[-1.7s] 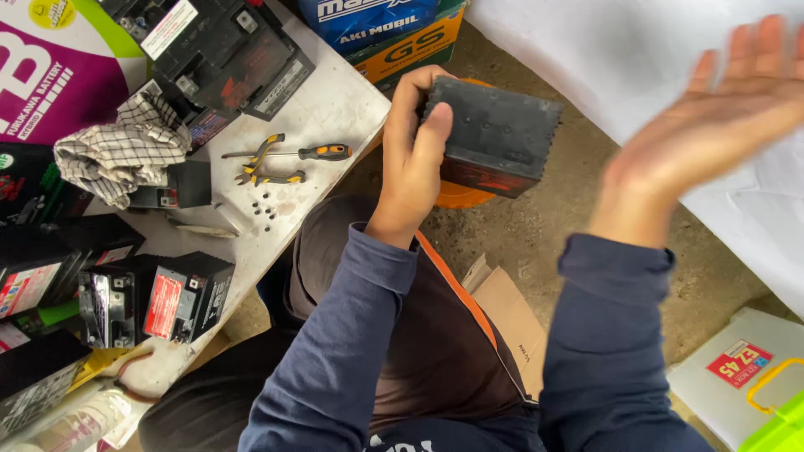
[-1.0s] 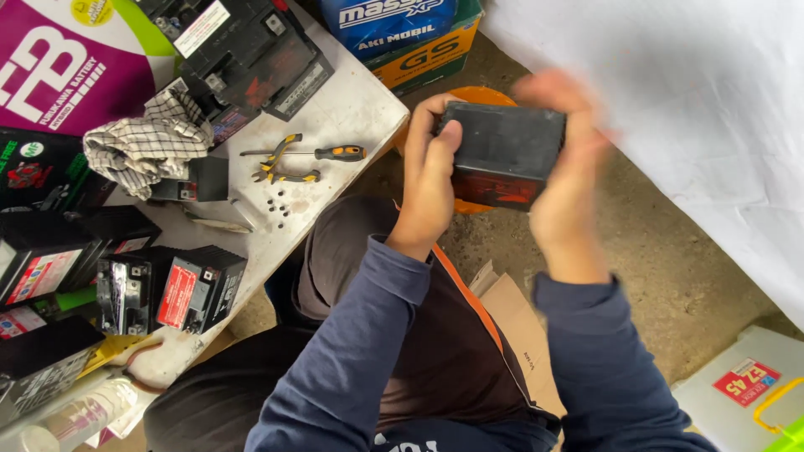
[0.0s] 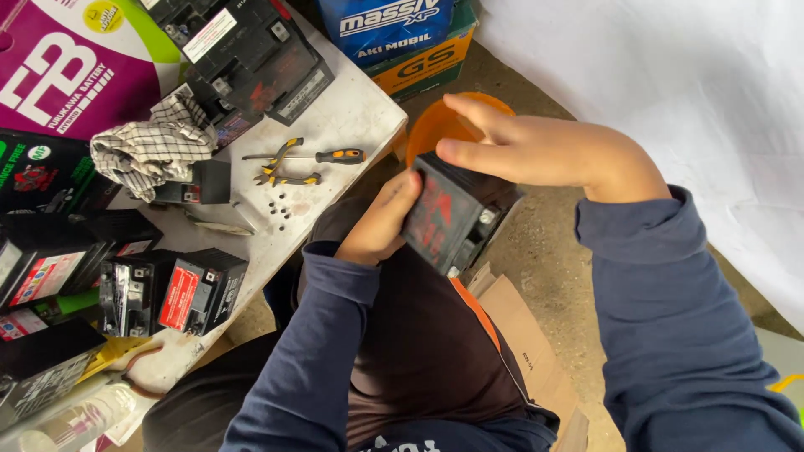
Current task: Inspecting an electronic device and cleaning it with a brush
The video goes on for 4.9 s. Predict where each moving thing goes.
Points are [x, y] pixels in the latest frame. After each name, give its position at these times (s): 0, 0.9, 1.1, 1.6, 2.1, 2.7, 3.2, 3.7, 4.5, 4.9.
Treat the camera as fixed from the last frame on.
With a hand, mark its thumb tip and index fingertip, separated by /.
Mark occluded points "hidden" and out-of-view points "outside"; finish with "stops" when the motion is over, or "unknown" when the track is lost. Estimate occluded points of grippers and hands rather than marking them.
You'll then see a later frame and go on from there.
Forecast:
small black battery with red print: [459, 216] [401, 209] [400, 206] [391, 200] [384, 198] [389, 198] [390, 195] [385, 194] [388, 182] [407, 171]
screwdriver with black and orange handle: [322, 156] [326, 155] [324, 153] [350, 133] [515, 102] [562, 221] [563, 231] [524, 124] [382, 126] [376, 127]
left hand: [415, 179]/[436, 190] [345, 181]/[382, 172] [343, 179]/[387, 170] [339, 179]/[392, 170] [336, 174]/[386, 162] [339, 178]/[386, 165] [339, 175]/[387, 162] [333, 177]/[380, 162] [336, 172]/[391, 163] [347, 164]/[401, 153]
right hand: [454, 149]/[455, 98] [365, 174]/[361, 141] [362, 169]/[359, 134] [385, 131]/[388, 111] [585, 91]/[577, 77] [635, 224]/[631, 178] [628, 244]/[627, 206] [582, 115]/[571, 116] [405, 121]/[409, 95] [533, 130]/[538, 106]

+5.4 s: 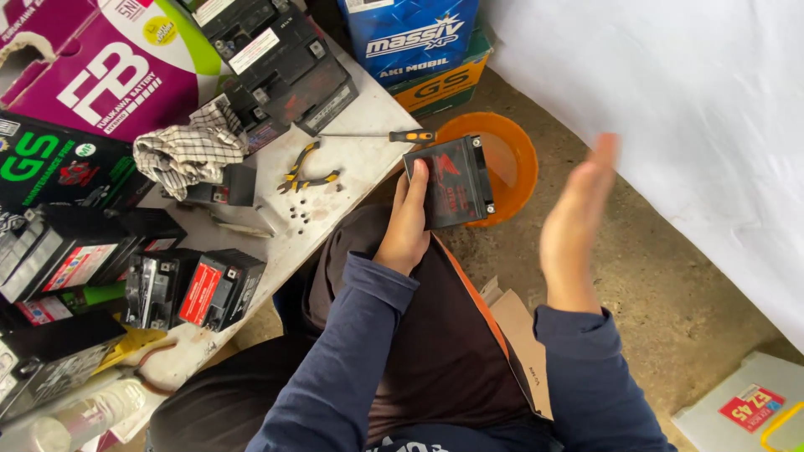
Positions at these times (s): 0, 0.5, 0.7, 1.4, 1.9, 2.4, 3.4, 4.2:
small black battery with red print: [452, 182] [456, 185] [445, 183] [489, 178] [478, 172] [494, 156] [550, 135] [550, 128]
left hand: [425, 155]/[420, 158] [459, 158]/[419, 158] [463, 164]/[424, 160] [499, 196]/[459, 130] [479, 168]/[446, 128] [503, 166]/[470, 103] [565, 187]/[523, 60] [565, 178]/[521, 49]
right hand: [592, 165]/[611, 134] [472, 233]/[471, 141] [460, 219]/[450, 139] [483, 209]/[509, 130] [778, 100]/[749, 47] [760, 103]/[725, 49] [750, 75]/[721, 2] [790, 91]/[779, 16]

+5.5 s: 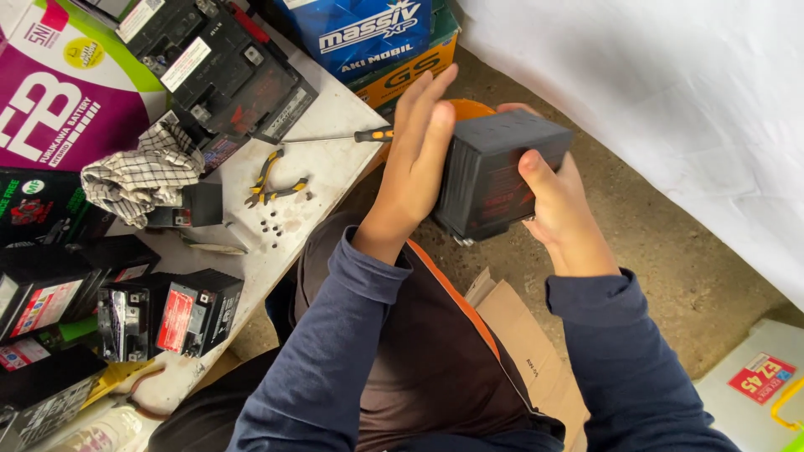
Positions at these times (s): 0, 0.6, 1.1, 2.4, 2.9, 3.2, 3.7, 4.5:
small black battery with red print: [498, 173] [500, 159] [484, 152] [414, 166] [435, 165] [449, 165] stops
left hand: [447, 106]/[453, 63] [397, 169]/[399, 153] [439, 192]/[397, 132] [392, 174]/[396, 151] [427, 186]/[408, 140] [441, 188]/[420, 144] [437, 186]/[415, 137] [436, 188]/[406, 139]
right hand: [526, 159]/[506, 113] [482, 166]/[540, 126] [459, 180]/[527, 116] [616, 150]/[616, 99] [670, 33]/outside [610, 35]/[561, 6] [702, 23]/outside [598, 58]/[539, 37]

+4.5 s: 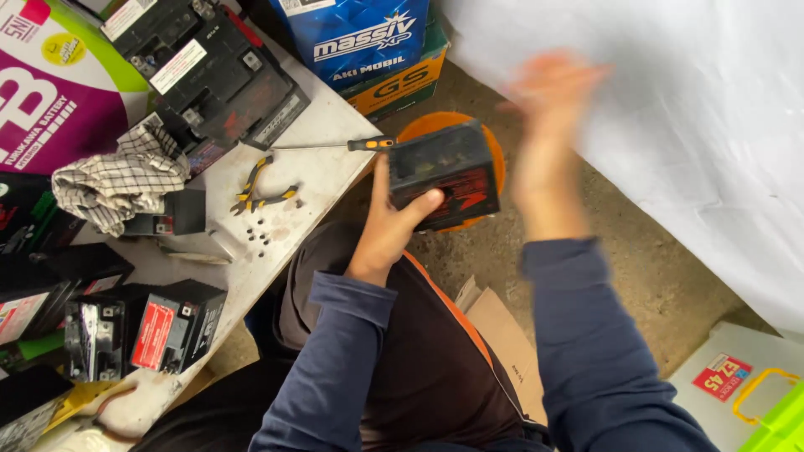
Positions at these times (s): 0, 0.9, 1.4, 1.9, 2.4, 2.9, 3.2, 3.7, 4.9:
small black battery with red print: [443, 176] [491, 182] [534, 179] [562, 192] [552, 168] [544, 169] [519, 186] [498, 153] [533, 169]
left hand: [434, 199]/[402, 149] [500, 229]/[465, 169] [533, 241]/[503, 150] [517, 268]/[497, 141] [452, 213]/[451, 156] [467, 218]/[463, 137] [510, 253]/[489, 126] [490, 202]/[457, 132] [535, 252]/[514, 80]
right hand: [599, 81]/[538, 57] [554, 144]/[520, 139] [614, 138]/[575, 127] [667, 166]/[619, 141] [656, 136]/[613, 113] [647, 132]/[598, 110] [612, 151]/[568, 130] [664, 111]/[569, 56] [680, 61]/[582, 24]

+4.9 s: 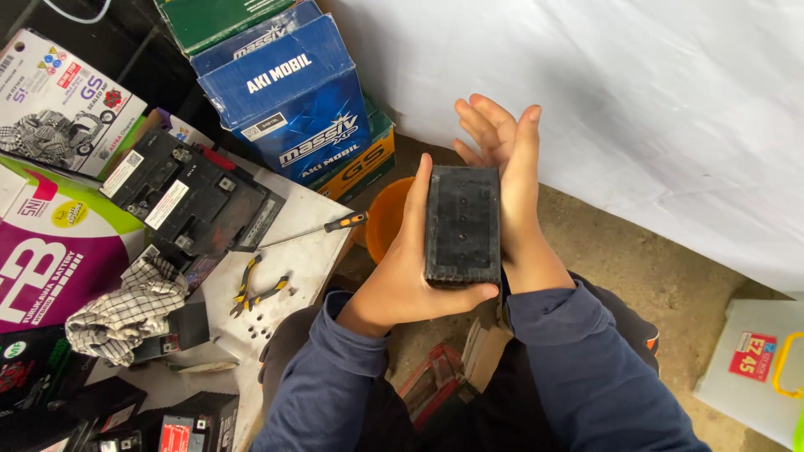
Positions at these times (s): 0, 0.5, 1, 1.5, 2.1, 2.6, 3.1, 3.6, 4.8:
small black battery with red print: [462, 225] [428, 196] [430, 187] [430, 191] [416, 184] [419, 187] [420, 191] [416, 182] [440, 204]
left hand: [489, 294]/[423, 160] [465, 255]/[386, 138] [461, 252]/[388, 125] [460, 249]/[392, 132] [445, 230]/[374, 123] [449, 230]/[384, 127] [342, 183]/[371, 139] [356, 174]/[389, 130] [443, 167]/[398, 164]
right hand: [539, 117]/[470, 99] [634, 91]/[557, 51] [657, 95]/[602, 51] [516, 112]/[485, 96] [606, 96]/[559, 46] [476, 128]/[422, 109] [463, 119]/[414, 108] [510, 93]/[491, 60] [470, 120]/[433, 153]

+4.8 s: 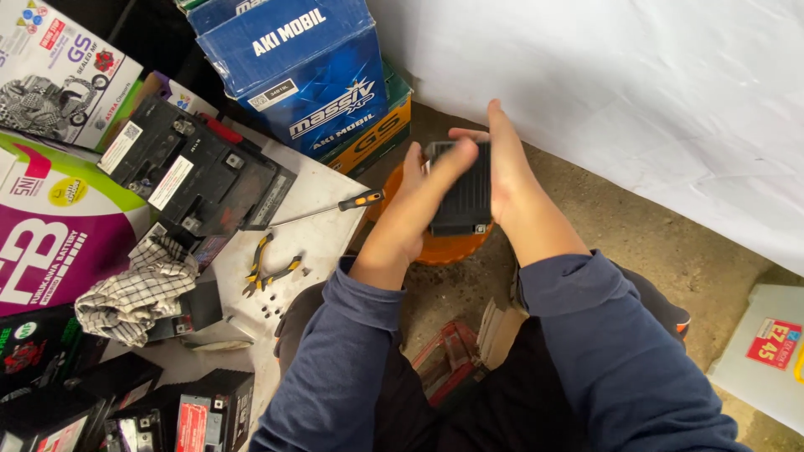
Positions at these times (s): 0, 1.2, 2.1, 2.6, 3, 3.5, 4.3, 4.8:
small black battery with red print: [460, 188] [443, 183] [449, 173] [474, 149] [484, 134] [474, 135] [494, 118] [444, 125]
left hand: [470, 149]/[414, 143] [349, 99]/[398, 66] [337, 97]/[414, 45] [357, 121]/[449, 55] [373, 182]/[449, 52] [375, 156]/[425, 115] [500, 209]/[449, 120] [430, 152]/[411, 96]
right hand: [499, 96]/[453, 132] [432, 224]/[471, 96] [430, 235]/[495, 88] [442, 213]/[533, 69] [453, 193]/[549, 55] [443, 199]/[539, 52] [450, 152]/[581, 34] outside

